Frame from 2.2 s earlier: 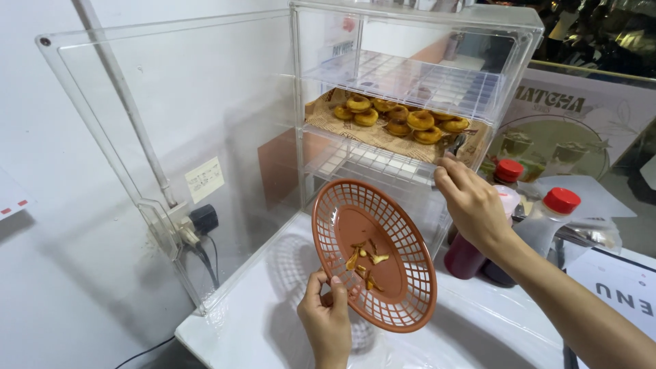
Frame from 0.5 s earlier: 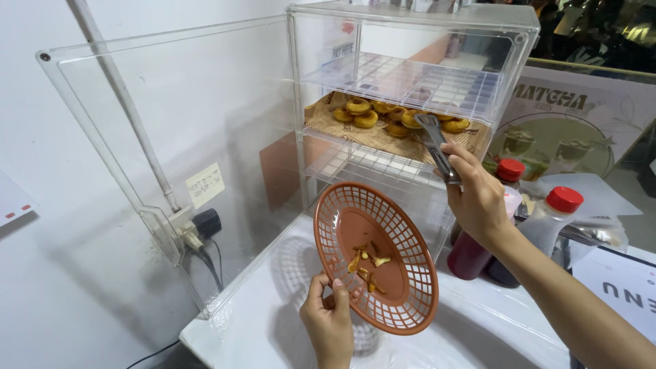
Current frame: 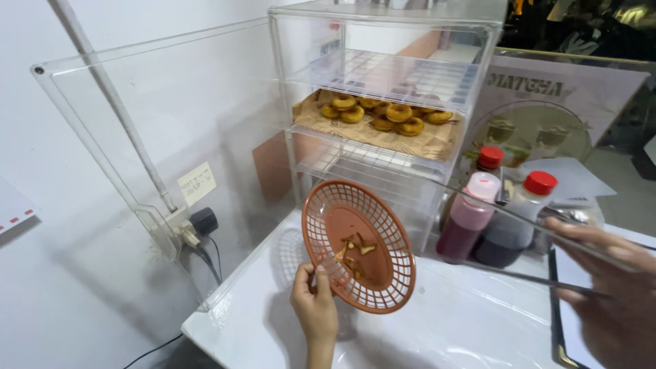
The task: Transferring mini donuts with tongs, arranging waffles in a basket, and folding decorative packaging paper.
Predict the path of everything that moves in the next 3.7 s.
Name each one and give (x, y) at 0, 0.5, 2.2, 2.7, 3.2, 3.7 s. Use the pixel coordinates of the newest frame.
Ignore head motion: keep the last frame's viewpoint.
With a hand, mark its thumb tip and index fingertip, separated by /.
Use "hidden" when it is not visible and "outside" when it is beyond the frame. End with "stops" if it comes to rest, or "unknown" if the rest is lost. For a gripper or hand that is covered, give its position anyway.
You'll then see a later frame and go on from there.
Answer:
brown oval plastic basket with crumbs: (358, 247) (436, 336) outside stops
metal tongs with black grip: (528, 241) hidden outside outside outside outside
left hand: (320, 266)/(324, 274) (382, 333)/(389, 341) outside outside outside outside

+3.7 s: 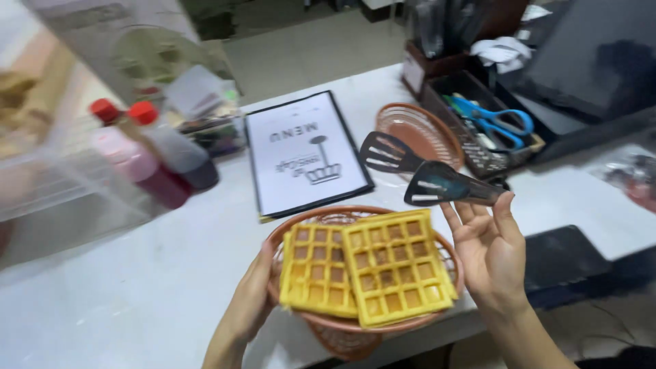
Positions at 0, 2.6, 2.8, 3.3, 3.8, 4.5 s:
metal tongs with black grip: (436, 179) (258, 252) (229, 290) (231, 235) (232, 245) (228, 249)
brown oval plastic basket of waffles: (364, 269) (190, 343) (187, 350) (193, 356) (183, 334) (175, 338)
stacked pair of square waffles: (398, 266) (202, 301) (169, 321) (199, 338) (185, 335) (185, 335)
square yellow waffle: (316, 269) outside outside outside outside outside
left hand: (272, 240)/(301, 229) outside outside outside outside outside
right hand: (515, 189)/(473, 183) (289, 277)/(277, 251) (260, 304)/(246, 271) (241, 229)/(251, 230) (243, 238)/(265, 234) (240, 243)/(260, 236)

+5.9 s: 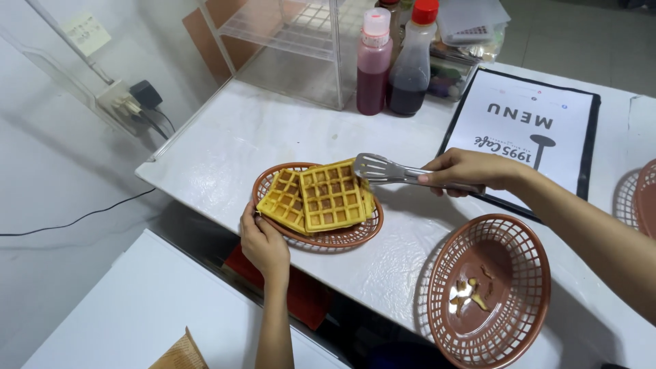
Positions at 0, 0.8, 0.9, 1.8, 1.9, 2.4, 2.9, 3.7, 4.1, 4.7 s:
metal tongs with black grip: (412, 175) (388, 195) (394, 190) (407, 192) (405, 197) (378, 203) (416, 165) (375, 215) (355, 205) (380, 163)
stacked pair of square waffles: (333, 195) (342, 212) (349, 207) (316, 196) (316, 198) (304, 196) (359, 186) (351, 218) (343, 210) (328, 200)
right hand: (419, 180)/(426, 193) (403, 201)/(401, 202) (409, 193)/(407, 201) (415, 189)/(431, 210) (414, 195)/(425, 216) (384, 203)/(395, 223) (437, 173)/(440, 167) (388, 224)/(400, 215) (373, 218)/(377, 194) (395, 169)/(405, 177)

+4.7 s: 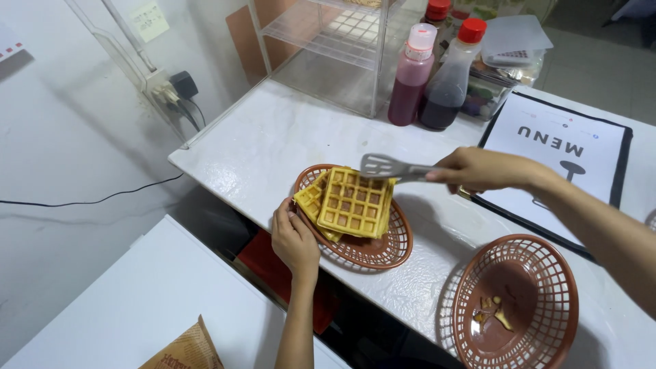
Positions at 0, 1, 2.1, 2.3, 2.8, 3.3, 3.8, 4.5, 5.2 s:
metal tongs with black grip: (412, 171) (439, 192) (437, 200) (437, 199) (431, 199) (423, 200) (409, 202) (426, 178) (424, 188)
stacked pair of square waffles: (356, 203) (355, 200) (356, 201) (356, 201) (351, 197) (340, 193) (338, 191) (357, 184) (353, 187)
right hand: (428, 178)/(435, 187) (457, 191)/(486, 207) (453, 199)/(477, 216) (454, 198)/(476, 216) (445, 199)/(463, 215) (433, 200)/(453, 218) (415, 204)/(418, 216) (435, 180)/(459, 190) (432, 190)/(451, 204)

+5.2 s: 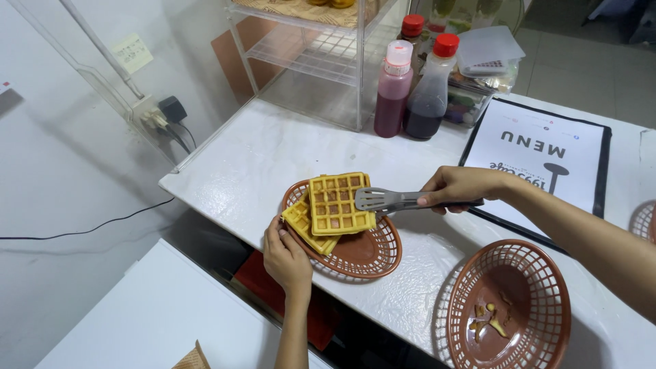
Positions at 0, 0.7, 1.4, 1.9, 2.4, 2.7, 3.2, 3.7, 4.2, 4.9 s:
metal tongs with black grip: (410, 201) (397, 187) (400, 211) (384, 163) (361, 176) (383, 207) (368, 166) (421, 230) (523, 215) hidden
brown oval plastic basket of waffles: (341, 229) (341, 229) (341, 230) (340, 222) (317, 198) (321, 221) (328, 209) (328, 209) (328, 209) hidden
stacked pair of square waffles: (341, 204) (341, 207) (357, 226) (332, 145) (314, 173) (338, 221) (344, 209) (344, 209) (344, 209) hidden
left hand: (281, 231)/(278, 218) (281, 230)/(278, 217) (281, 231)/(278, 217) (285, 219)/(292, 224) (266, 201)/(273, 205) (265, 215)/(269, 215) (281, 270)/(264, 255) (337, 307)/(342, 299) (436, 319)/(430, 316) outside
right hand: (418, 203)/(437, 215) (411, 196)/(409, 189) (418, 218)/(410, 214) (392, 166)/(386, 183) (372, 181)/(376, 199) (399, 213)/(400, 219) (378, 195)/(376, 164) (450, 247)/(423, 211) outside/(612, 360) outside

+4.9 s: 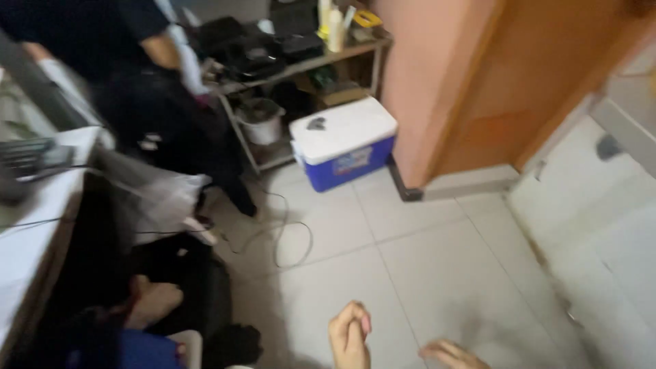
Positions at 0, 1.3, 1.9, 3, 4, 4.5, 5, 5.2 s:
left hand: (355, 322)/(364, 331) (290, 111)/(276, 87) (258, 92)/(247, 83) (216, 90)/(216, 91) (234, 78)/(235, 80) (268, 97)/(272, 96) (272, 115)/(276, 109) (264, 119)/(265, 111)
right hand: (440, 366)/(425, 356) (330, 132)/(333, 106) (258, 60)/(255, 56) (217, 52)/(216, 53) (239, 55)/(239, 54) (287, 82)/(283, 78) (295, 95)/(290, 93) (291, 98)/(284, 98)

